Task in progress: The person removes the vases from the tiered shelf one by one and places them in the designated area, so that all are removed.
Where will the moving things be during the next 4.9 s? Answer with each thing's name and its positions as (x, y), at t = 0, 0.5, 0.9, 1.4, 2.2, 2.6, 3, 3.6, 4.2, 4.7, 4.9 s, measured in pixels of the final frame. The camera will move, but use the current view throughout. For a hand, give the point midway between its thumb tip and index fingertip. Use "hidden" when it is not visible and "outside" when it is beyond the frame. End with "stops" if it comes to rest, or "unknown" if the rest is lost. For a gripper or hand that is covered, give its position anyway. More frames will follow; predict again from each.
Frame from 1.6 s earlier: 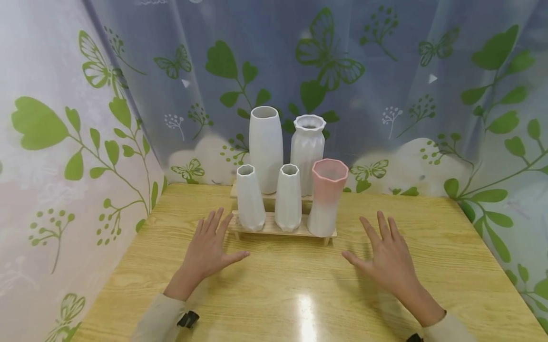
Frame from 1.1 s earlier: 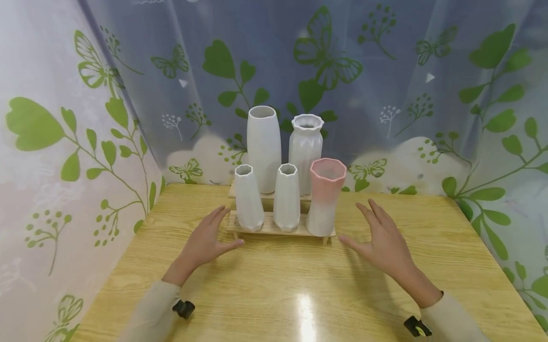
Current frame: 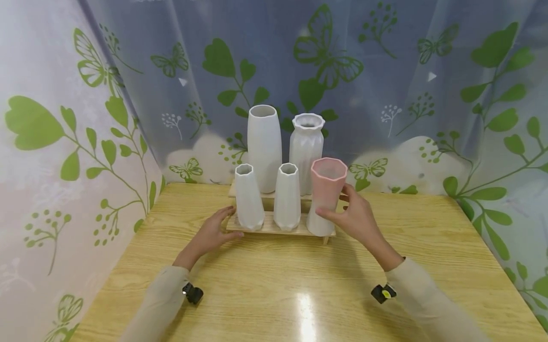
pink and white gradient vase: (325, 197) (325, 196) (326, 198) (342, 196) (385, 189) (400, 188) (420, 186) (439, 184) (451, 187) stops
right hand: (323, 194) (320, 198) (320, 197) (336, 197) (374, 192) (389, 190) (407, 189) (426, 187) (437, 189) stops

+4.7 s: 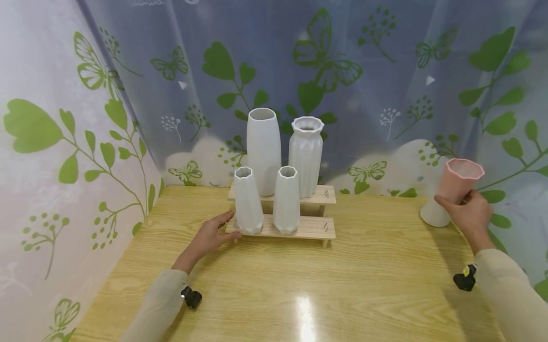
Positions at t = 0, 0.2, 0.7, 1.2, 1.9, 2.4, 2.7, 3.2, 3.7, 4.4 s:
right hand: (437, 194) (436, 194) (439, 195) (442, 196) (444, 200) (431, 194) (420, 191) (399, 188) (379, 187) (348, 188)

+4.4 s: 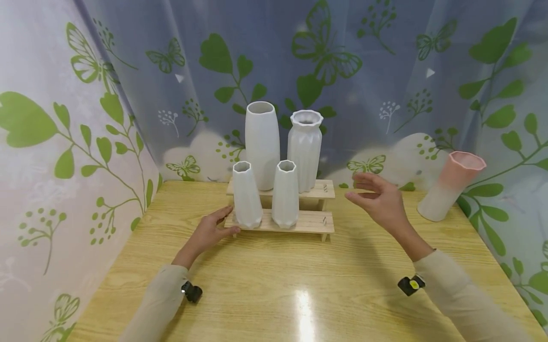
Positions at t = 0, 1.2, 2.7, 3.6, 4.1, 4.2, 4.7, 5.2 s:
small white faceted vase: (286, 194) (286, 194) (287, 196) (310, 190) (329, 189) (332, 189) (352, 187) (370, 185)
right hand: (347, 183) (294, 190) (284, 196) (306, 191) (323, 191) (327, 190) (345, 189) (361, 187)

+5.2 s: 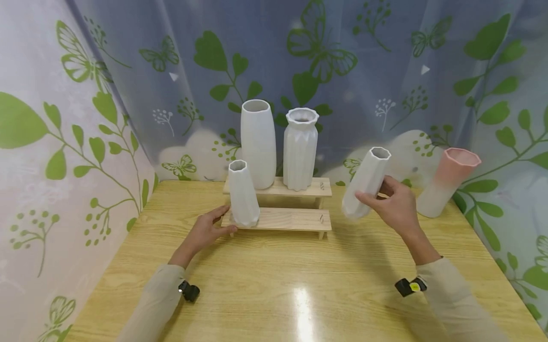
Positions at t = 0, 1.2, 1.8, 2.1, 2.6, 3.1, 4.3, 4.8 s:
small white faceted vase: (366, 182) (397, 177) (403, 180) (405, 181) (409, 182) stops
right hand: (358, 185) (386, 179) (393, 181) (395, 183) (398, 184) (400, 183) (402, 193) (386, 187)

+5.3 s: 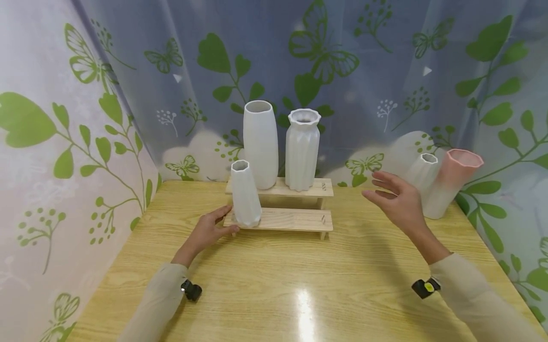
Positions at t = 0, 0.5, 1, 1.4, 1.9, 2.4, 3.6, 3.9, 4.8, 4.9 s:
small white faceted vase: (246, 193) (246, 193) (246, 193) (246, 193) (246, 193) (245, 194) (244, 194) (246, 195) (272, 192) (275, 192)
right hand: (363, 181) (334, 180) (296, 183) (273, 188) (257, 193) (247, 194) (246, 196) (247, 197) (270, 197) (274, 197)

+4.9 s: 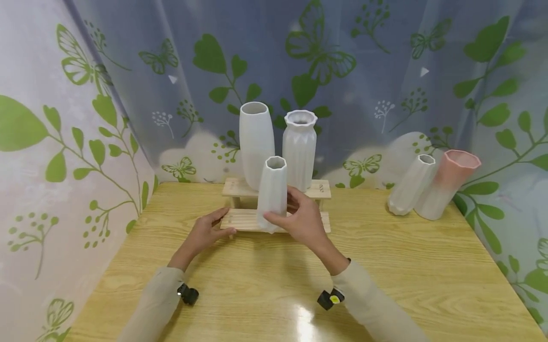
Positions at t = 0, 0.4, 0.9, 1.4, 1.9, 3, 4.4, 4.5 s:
small white faceted vase: (272, 194) (292, 188) (317, 187) (343, 185) (360, 180) (368, 182) (372, 180) (373, 179)
right hand: (270, 199) (289, 196) (313, 193) (336, 190) (352, 187) (360, 185) (365, 183) (366, 183)

